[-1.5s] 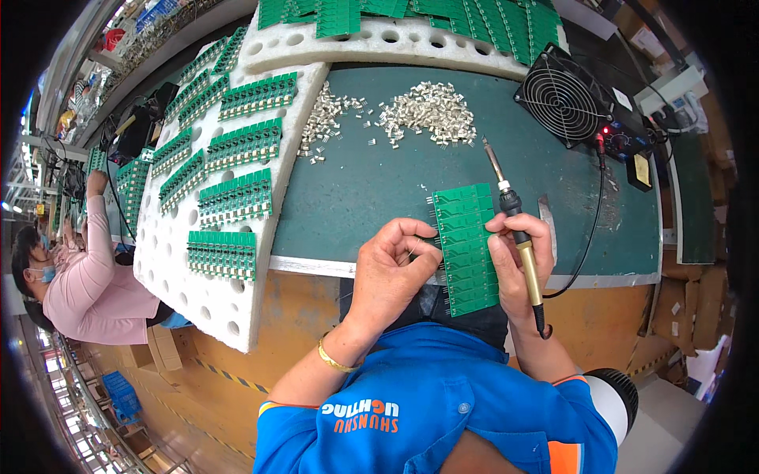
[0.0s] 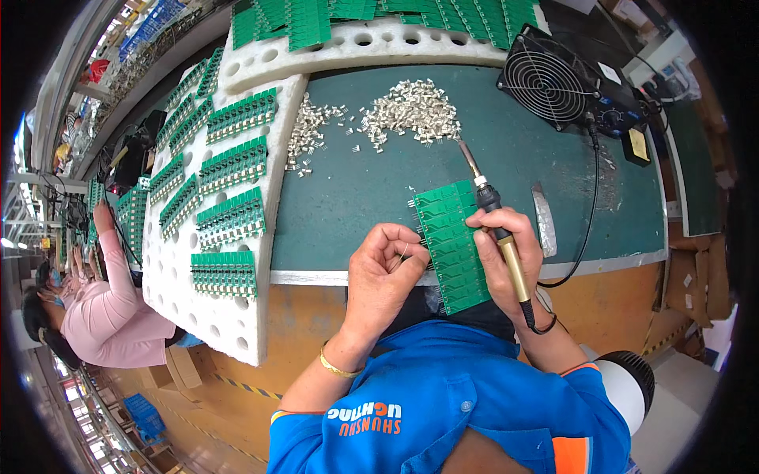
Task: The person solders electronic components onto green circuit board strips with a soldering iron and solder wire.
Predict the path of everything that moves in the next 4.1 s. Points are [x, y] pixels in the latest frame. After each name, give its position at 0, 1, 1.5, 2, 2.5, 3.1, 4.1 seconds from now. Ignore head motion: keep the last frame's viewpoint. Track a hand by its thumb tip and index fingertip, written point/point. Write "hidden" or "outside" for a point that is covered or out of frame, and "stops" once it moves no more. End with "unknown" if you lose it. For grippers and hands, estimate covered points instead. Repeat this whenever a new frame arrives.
soldering iron with black and gold handle: [495, 214] [471, 228] [409, 237] [426, 228] [438, 238] [447, 238] [493, 305]
thin silver solder wire: [406, 255] [386, 270] [385, 272] [394, 266] stops
green circuit board strip: [453, 246] [430, 258] [435, 262] stops
left hand: [424, 253]/[415, 238] [405, 262]/[389, 260] [403, 263]/[389, 256] [408, 262]/[389, 258] [409, 264]/[404, 260] [404, 263]/[402, 264] [401, 265]/[400, 264]
right hand: [478, 233]/[482, 218] [452, 244]/[457, 228] [397, 272]/[394, 253] [415, 260]/[416, 249] [425, 261]/[426, 251] [433, 264]/[434, 250] [491, 319]/[483, 307]

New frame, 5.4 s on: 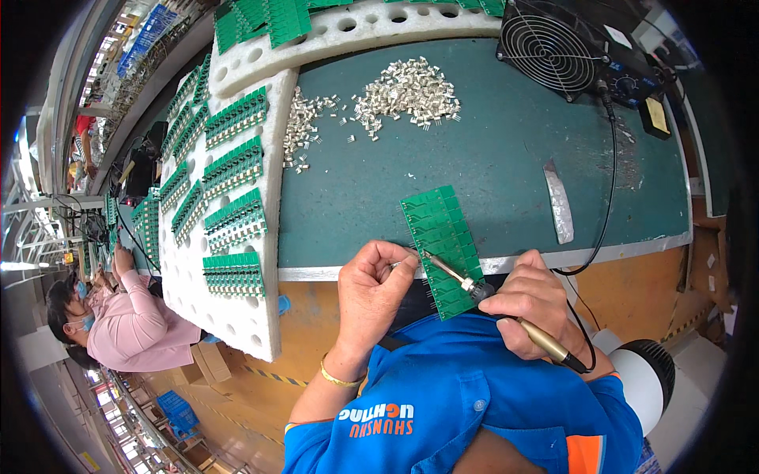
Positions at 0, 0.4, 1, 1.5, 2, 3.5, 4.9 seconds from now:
soldering iron with black and gold handle: [498, 305] [500, 307] [499, 313] [495, 313] [503, 307] [503, 262] [550, 206]
green circuit board strip: [445, 251] [445, 251] [445, 251] [445, 251] [445, 251] [452, 252] [457, 229]
left hand: [411, 261]/[407, 259] [410, 260]/[407, 258] [411, 264]/[409, 263] [414, 265]/[411, 262] [411, 262]/[409, 261] [407, 251]/[407, 253] [401, 220]/[412, 219]
right hand: [494, 319]/[487, 306] [496, 323]/[491, 307] [495, 329]/[490, 312] [491, 330]/[487, 314] [498, 324]/[493, 307] [479, 310]/[492, 274] [487, 239]/[540, 218]

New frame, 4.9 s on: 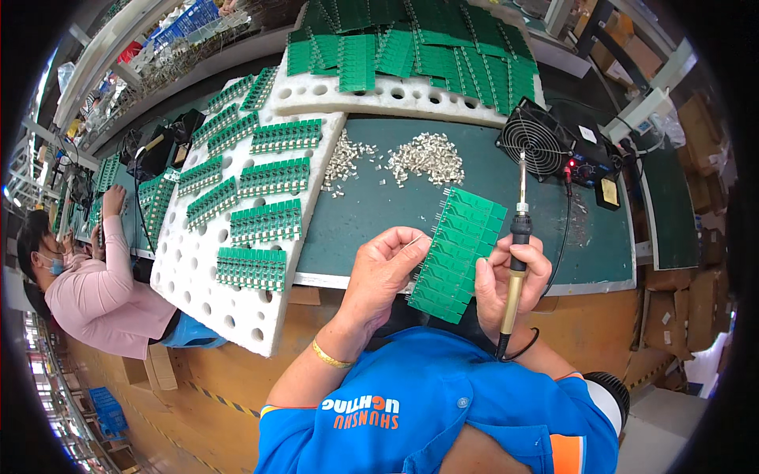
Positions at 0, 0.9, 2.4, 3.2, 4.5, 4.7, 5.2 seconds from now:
soldering iron with black and gold handle: [521, 239] [506, 209] [501, 210] [497, 212] [506, 194] [503, 194] [498, 193]
green circuit board strip: [457, 255] [451, 223] [443, 230] [443, 231] [452, 214] stops
left hand: [425, 240]/[429, 243] [422, 210]/[426, 211] [411, 216]/[415, 219] [410, 221]/[415, 224] [415, 247]/[417, 248] [414, 249]/[415, 249] [412, 253]/[412, 252]
right hand: [477, 262]/[515, 243] [468, 230]/[500, 208] [464, 236]/[494, 212] [462, 237]/[490, 215] [476, 210]/[501, 189] [473, 211]/[498, 190] [469, 210]/[490, 190]

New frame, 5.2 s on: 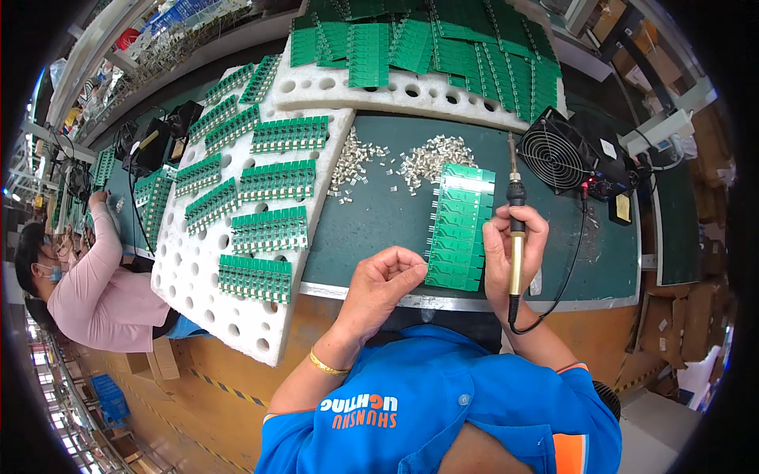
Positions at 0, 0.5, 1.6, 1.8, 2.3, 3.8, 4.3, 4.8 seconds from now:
soldering iron with black and gold handle: [517, 211] [506, 214] [511, 238] [520, 240] [519, 245] [469, 328] hidden hidden
thin silver solder wire: hidden hidden [353, 231] [401, 129] [425, 76] [436, 326] [427, 328] hidden
green circuit board strip: [460, 226] [454, 225] [382, 87] [428, 19] outside hidden hidden hidden
left hand: [423, 269]/[423, 267] [419, 264]/[422, 262] [364, 142]/[358, 143] [415, 67]/[402, 68] [452, 13]/[438, 17] [432, 329]/[438, 297] [328, 384]/[332, 387] unknown
right hand: [485, 226]/[509, 208] [479, 229]/[500, 210] [493, 252]/[509, 242] [499, 259]/[517, 249] [500, 260]/[519, 252] [451, 335]/[461, 345] unknown

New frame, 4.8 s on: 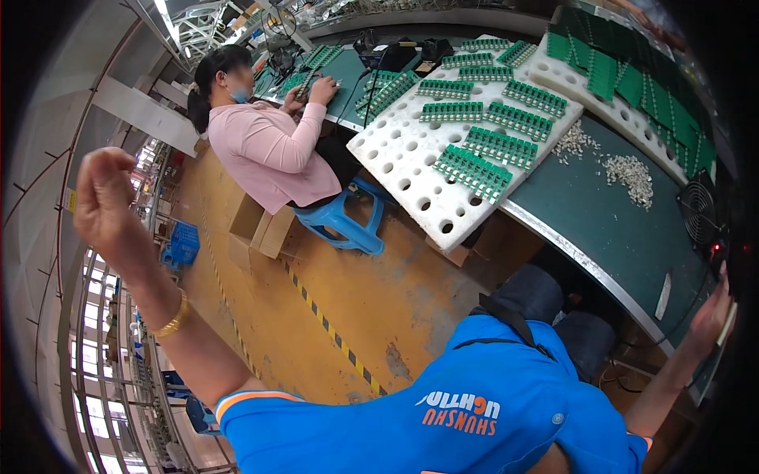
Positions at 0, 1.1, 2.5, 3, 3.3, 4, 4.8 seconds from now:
soldering iron with black and gold handle: hidden [586, 260] [517, 197] [563, 204] [612, 216] [653, 269] [659, 304]
thin silver solder wire: hidden hidden [396, 193] [463, 156] [515, 129] [549, 208] [550, 247]
green circuit board strip: [473, 172] [473, 172] [463, 176] [477, 162] [543, 168] [623, 223] [634, 258]
left hand: [120, 154]/[145, 163] [469, 202]/[478, 215] [435, 152]/[429, 158] [460, 132]/[452, 135] [531, 145]/[522, 134] [607, 249]/[625, 240] [618, 296]/[635, 290]

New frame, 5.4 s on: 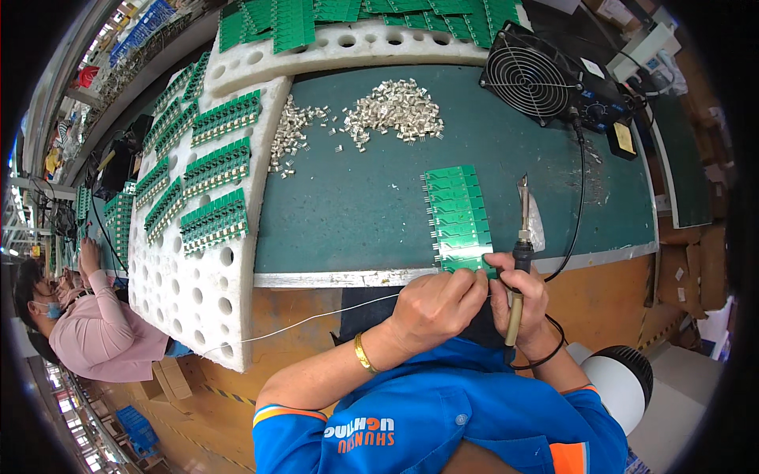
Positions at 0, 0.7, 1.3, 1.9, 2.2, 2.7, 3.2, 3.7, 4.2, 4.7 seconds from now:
soldering iron with black and gold handle: [522, 263] [518, 264] [488, 264] [254, 221] [255, 220] [264, 220] [272, 223] [272, 225] [273, 227] [284, 225]
thin silver solder wire: [338, 312] [335, 311] [249, 316] [194, 315] [190, 314] [187, 318] [186, 317] [189, 317] [188, 316] [184, 307]
green circuit board strip: [215, 222] [215, 222] [215, 222] [217, 222] [218, 223] [216, 228] [223, 233] stops
left hand: [467, 290]/[481, 272] [465, 289]/[482, 268] [145, 254]/[146, 247] [188, 230]/[191, 236] [190, 232]/[189, 237] [185, 239]/[181, 238] [188, 257]/[192, 243] [193, 263]/[193, 241] [191, 261]/[192, 245] [191, 250]/[194, 238]
right hand: [491, 278]/[508, 271] [493, 275]/[504, 274] [454, 280]/[460, 281] [266, 252]/[238, 233] [268, 251]/[241, 232] [279, 260]/[251, 231] [284, 257]/[259, 233] [285, 259]/[258, 234] [281, 262]/[259, 239] [287, 260]/[269, 237]

